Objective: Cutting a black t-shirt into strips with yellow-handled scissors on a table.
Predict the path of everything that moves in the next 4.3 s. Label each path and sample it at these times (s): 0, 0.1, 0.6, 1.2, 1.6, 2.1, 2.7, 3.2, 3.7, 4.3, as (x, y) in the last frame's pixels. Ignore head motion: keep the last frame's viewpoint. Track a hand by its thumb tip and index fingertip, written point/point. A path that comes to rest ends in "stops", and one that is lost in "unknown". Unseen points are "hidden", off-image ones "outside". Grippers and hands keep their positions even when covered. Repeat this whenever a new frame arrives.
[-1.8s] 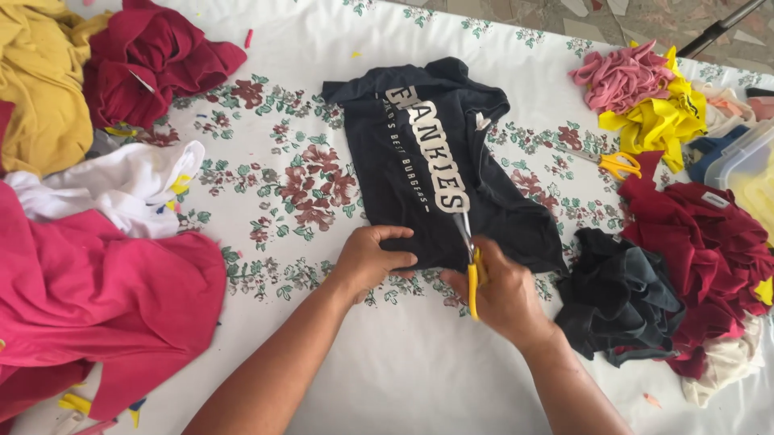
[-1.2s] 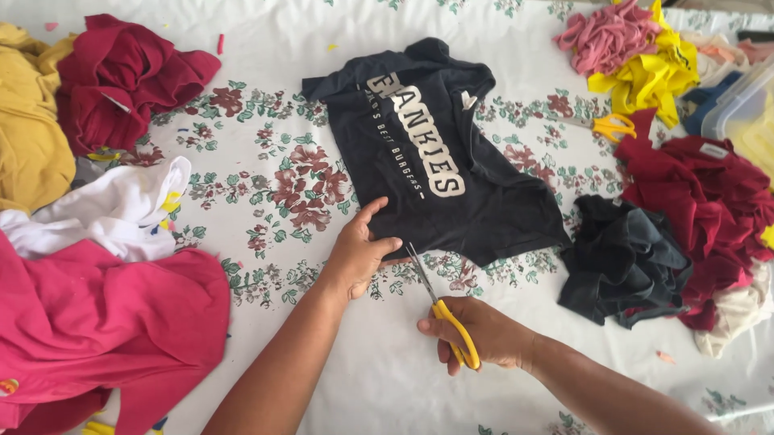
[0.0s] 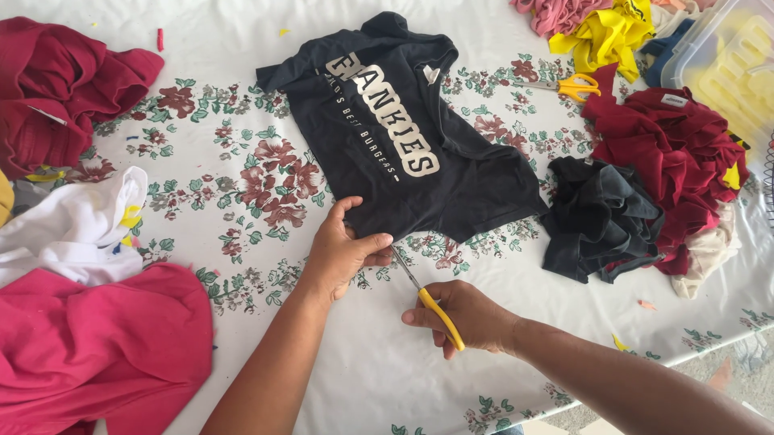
yellow-handled scissors: (424, 296) (423, 295) (425, 292) (422, 291) (418, 284) (420, 279) (419, 270) (421, 270) (418, 271) (414, 264)
left hand: (383, 240)/(362, 203) (383, 239)/(361, 204) (382, 241)/(359, 208) (385, 243)/(362, 210) (390, 248)/(363, 214) (393, 256)/(355, 209) (395, 258)/(351, 207) (383, 217)/(327, 189) (378, 223)/(327, 192) (384, 230)/(334, 195)
right hand: (402, 316)/(422, 328) (402, 316)/(422, 328) (406, 308)/(418, 325) (401, 307)/(417, 324) (399, 296)/(413, 315) (403, 293)/(420, 309) (402, 284)/(420, 300) (404, 285)/(422, 302) (402, 289)/(419, 305) (395, 280)/(412, 295)

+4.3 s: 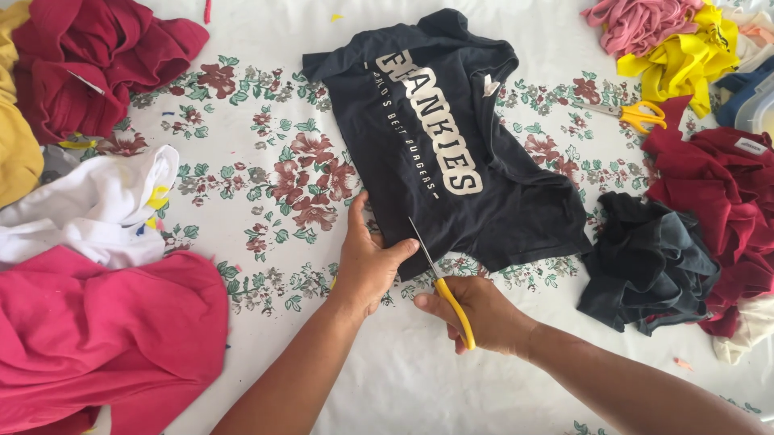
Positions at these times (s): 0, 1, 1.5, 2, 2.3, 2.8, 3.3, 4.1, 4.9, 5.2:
yellow-handled scissors: (441, 285) (431, 254) (434, 255) (435, 254) (439, 256) (433, 257) (429, 247) (420, 231) (417, 217) (416, 215)
left hand: (415, 243)/(366, 195) (417, 251)/(372, 200) (404, 261)/(382, 202) (415, 281)/(411, 276) (411, 291)/(424, 274) (415, 314)/(432, 273) (416, 310)/(432, 275) (411, 311)/(440, 274) (413, 310)/(442, 277) (358, 214)/(366, 194)
right hand: (420, 300)/(434, 317) (407, 267)/(424, 283) (412, 263)/(431, 284) (415, 271)/(435, 288) (420, 268)/(440, 285) (408, 269)/(430, 277) (406, 257)/(426, 275) (394, 237)/(416, 255) (393, 225)/(410, 243) (394, 219)/(408, 241)

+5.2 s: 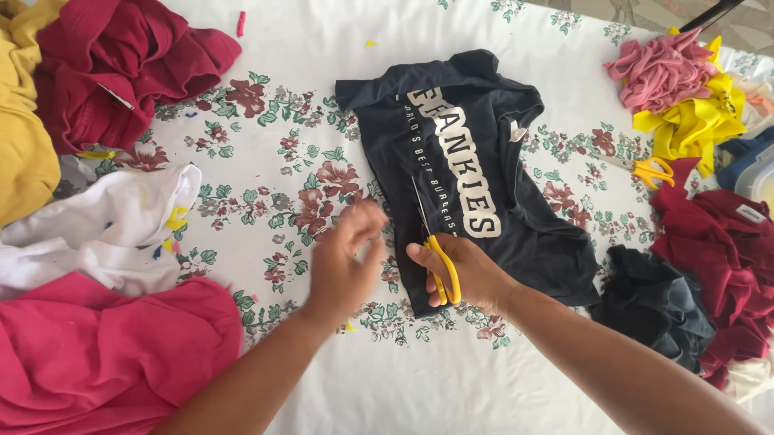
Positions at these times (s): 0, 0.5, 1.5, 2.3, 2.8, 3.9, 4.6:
yellow-handled scissors: (433, 243) (428, 249) (430, 240) (432, 223) (431, 211) (422, 193) (434, 231)
left hand: (379, 242)/(388, 221) (411, 201)/(402, 200) (415, 217)/(405, 193) (420, 232)/(416, 223) (422, 239)/(418, 232) (417, 249)/(413, 242) (402, 221)/(397, 223)
right hand: (411, 246)/(421, 267) (411, 256)/(414, 277) (411, 251)/(424, 273) (409, 226)/(422, 251) (409, 217)/(427, 241) (403, 208)/(424, 219) (416, 244)/(433, 255)

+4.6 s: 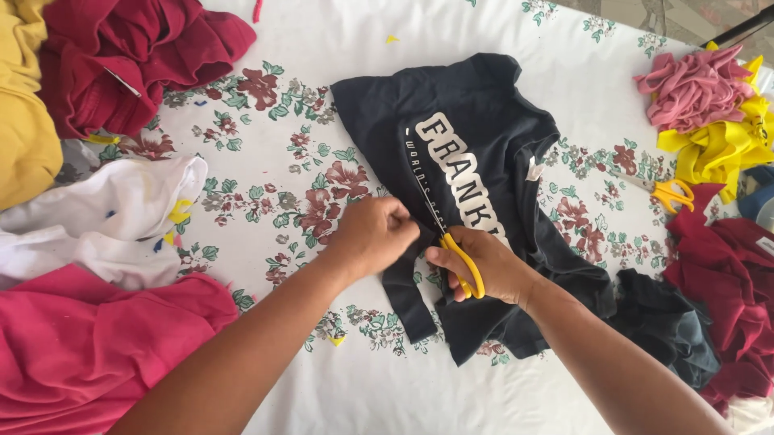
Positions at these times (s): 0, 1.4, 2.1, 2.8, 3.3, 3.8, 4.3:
black printed t-shirt: (476, 202) (471, 203) (472, 199) (471, 186) (469, 186) (473, 175) (480, 177)
yellow-handled scissors: (447, 240) (445, 240) (442, 226) (432, 204) (427, 204) (422, 191) (417, 180)
left hand: (415, 227)/(409, 228) (426, 228)/(426, 236) (428, 231)/(425, 240) (431, 240)/(431, 248) (427, 235)/(426, 239) stops
right hand: (428, 252)/(444, 264) (427, 256)/(441, 268) (423, 244)/(441, 253) (410, 220)/(433, 231) (406, 218)/(429, 230) (400, 204)/(425, 217) (392, 192)/(419, 205)

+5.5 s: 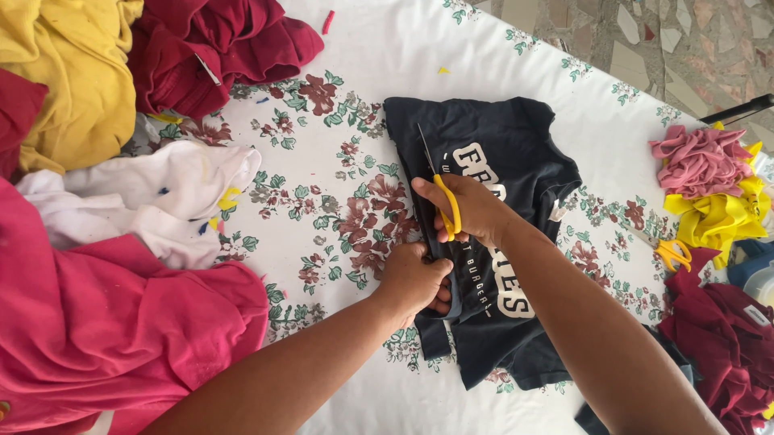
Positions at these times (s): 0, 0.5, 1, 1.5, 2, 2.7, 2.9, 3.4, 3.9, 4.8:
black printed t-shirt: (505, 205) (508, 211) stops
yellow-handled scissors: (438, 181) (458, 194) (454, 194) (455, 198) (455, 196) (452, 190) (454, 191) (454, 177) (455, 188) (452, 191)
left hand: (448, 260)/(443, 261) (442, 245)/(424, 229) (439, 114)/(391, 122) (431, 118)/(417, 103) (428, 109)/(421, 108) (432, 138)/(421, 92) (432, 137)/(418, 90) (432, 139)/(413, 88) (394, 109)/(397, 71) (412, 109)/(415, 87)
right hand: (413, 182)/(429, 202) (442, 198)/(450, 217) (439, 198)/(444, 216) (440, 204)/(443, 218) (440, 203)/(442, 216) (434, 198)/(435, 216) (435, 199)/(441, 219) (434, 186)/(444, 205) (434, 202)/(445, 215) (434, 206)/(440, 217)

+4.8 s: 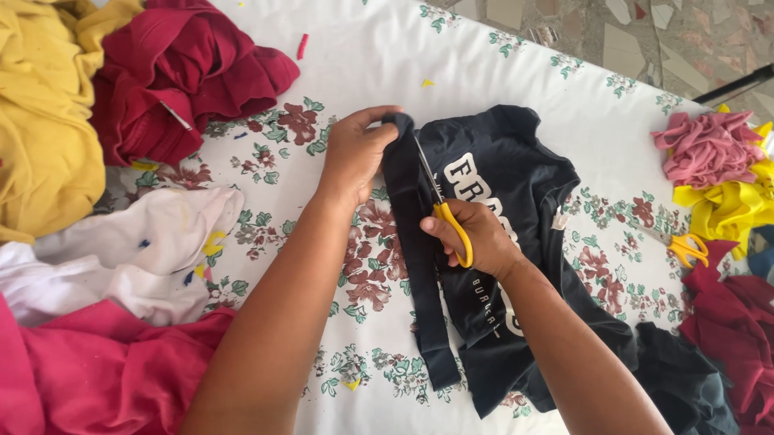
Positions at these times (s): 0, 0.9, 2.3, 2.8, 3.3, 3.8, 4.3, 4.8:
yellow-handled scissors: (443, 208) (440, 204) (443, 206) (443, 203) (442, 204) (442, 198) (438, 197) (437, 187)
left hand: (393, 129)/(393, 106) (409, 131)/(399, 128) (408, 141)/(408, 108) (393, 132)/(401, 113) (421, 159)/(416, 116) (428, 160)/(422, 108) (428, 165)/(418, 104) (426, 158)/(389, 83)
right hand: (426, 226)/(434, 235) (424, 220)/(433, 234) (427, 222)/(429, 230) (426, 219)/(427, 227) (427, 218)/(424, 225) (425, 213)/(426, 223) (420, 215)/(428, 226) (415, 202)/(427, 215)

